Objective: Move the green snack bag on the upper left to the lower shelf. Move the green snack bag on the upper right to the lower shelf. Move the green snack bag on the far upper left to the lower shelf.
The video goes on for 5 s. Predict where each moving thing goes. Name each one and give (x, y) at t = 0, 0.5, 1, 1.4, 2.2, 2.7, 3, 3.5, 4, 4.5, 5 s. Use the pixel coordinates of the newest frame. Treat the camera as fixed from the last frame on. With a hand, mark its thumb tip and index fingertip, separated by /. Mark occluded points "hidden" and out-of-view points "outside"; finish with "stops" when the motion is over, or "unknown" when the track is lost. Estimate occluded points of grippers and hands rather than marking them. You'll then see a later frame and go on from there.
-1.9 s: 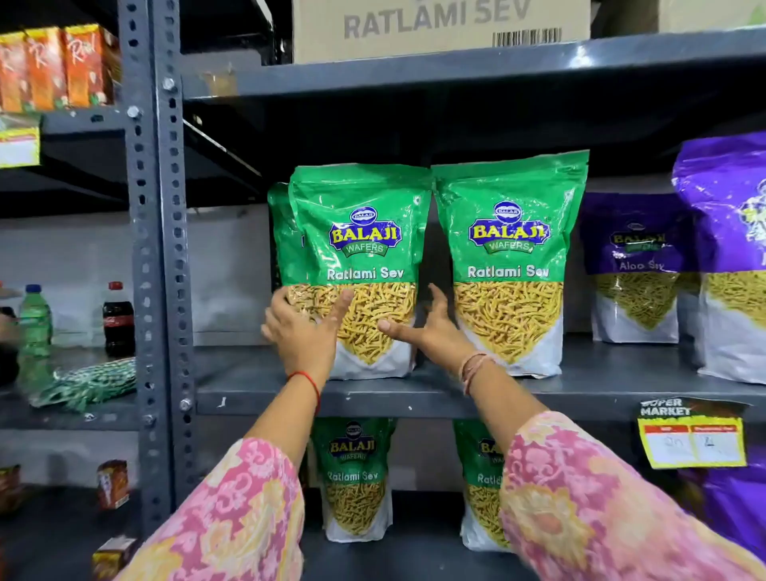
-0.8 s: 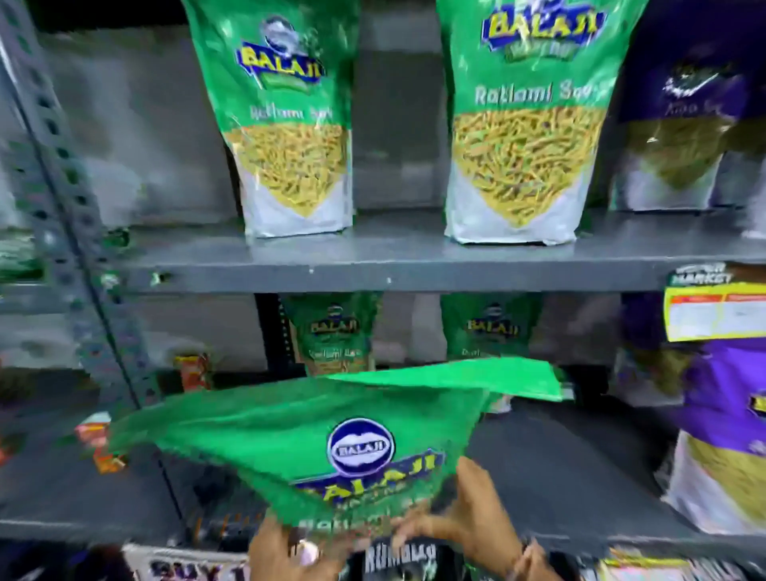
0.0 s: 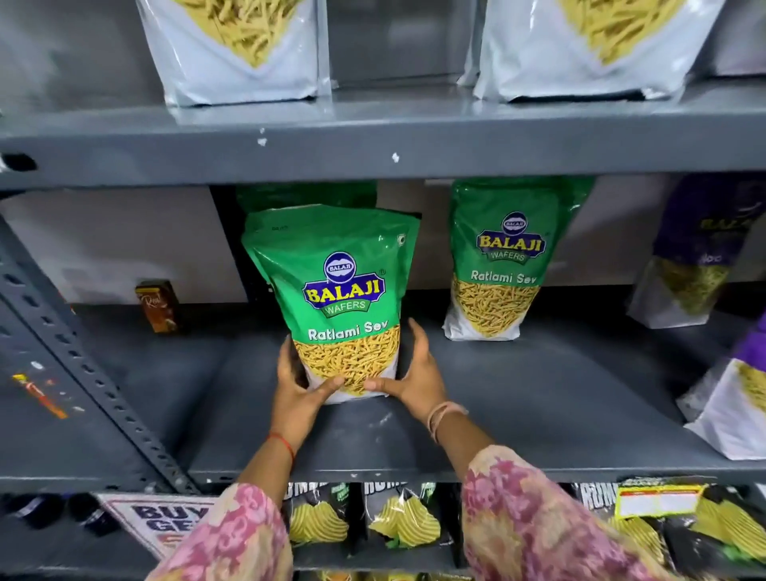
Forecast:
green Balaji Ratlami Sev bag: (586, 36) (586, 36) outside outside (487, 304) (492, 316) stops
green Balaji Ratlami Sev bag: (245, 36) (245, 36) (245, 36) (245, 36) (245, 36) (245, 36) (245, 36) outside outside outside outside
left hand: (342, 378)/(306, 339) outside outside outside/(709, 81) (484, 383)/(451, 339) (426, 313)/(411, 309) outside (217, 32)/outside (106, 26)/outside outside outside
right hand: (362, 385)/(404, 321) outside outside outside (489, 385)/(517, 349) (468, 350)/(540, 237) outside (276, 28)/outside (194, 5)/outside outside (601, 16)/outside

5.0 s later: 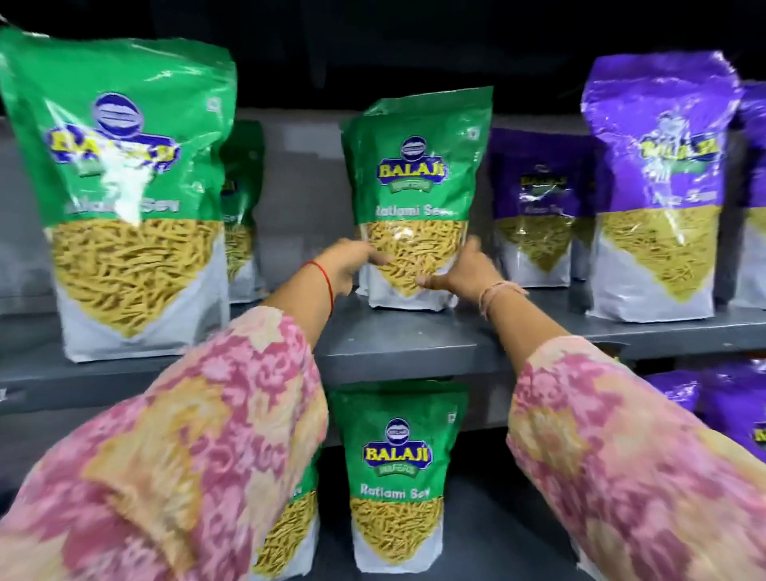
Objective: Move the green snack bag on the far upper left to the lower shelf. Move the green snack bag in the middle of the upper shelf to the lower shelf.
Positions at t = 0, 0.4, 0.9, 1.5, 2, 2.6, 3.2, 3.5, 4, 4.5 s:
green Balaji Ratlami Sev bag: (293, 497) (293, 497) (293, 497) (293, 497) (293, 497) (215, 493) (197, 521) (197, 520) (190, 527) (190, 527)
green Balaji Ratlami Sev bag: (397, 473) (397, 473) (397, 473) (397, 473) (397, 473) (397, 473) (397, 473) (397, 473) (397, 473) (401, 452)
green Balaji Ratlami Sev bag: (415, 204) (415, 202) (432, 191) (426, 195) (450, 279) hidden hidden hidden hidden hidden
left hand: (393, 263)/(393, 259) (396, 280)/(390, 263) (423, 289)/(375, 250) (410, 289)/(378, 265) (252, 569)/(197, 547) outside/(195, 560) outside outside outside (394, 561)/(371, 513)
right hand: (414, 279)/(462, 241) (426, 280)/(458, 255) (457, 301)/(473, 265) (450, 303)/(491, 249) outside/(317, 533) outside/(267, 535) outside/(255, 571) outside/(254, 573) outside/(409, 560) (411, 558)/(429, 508)

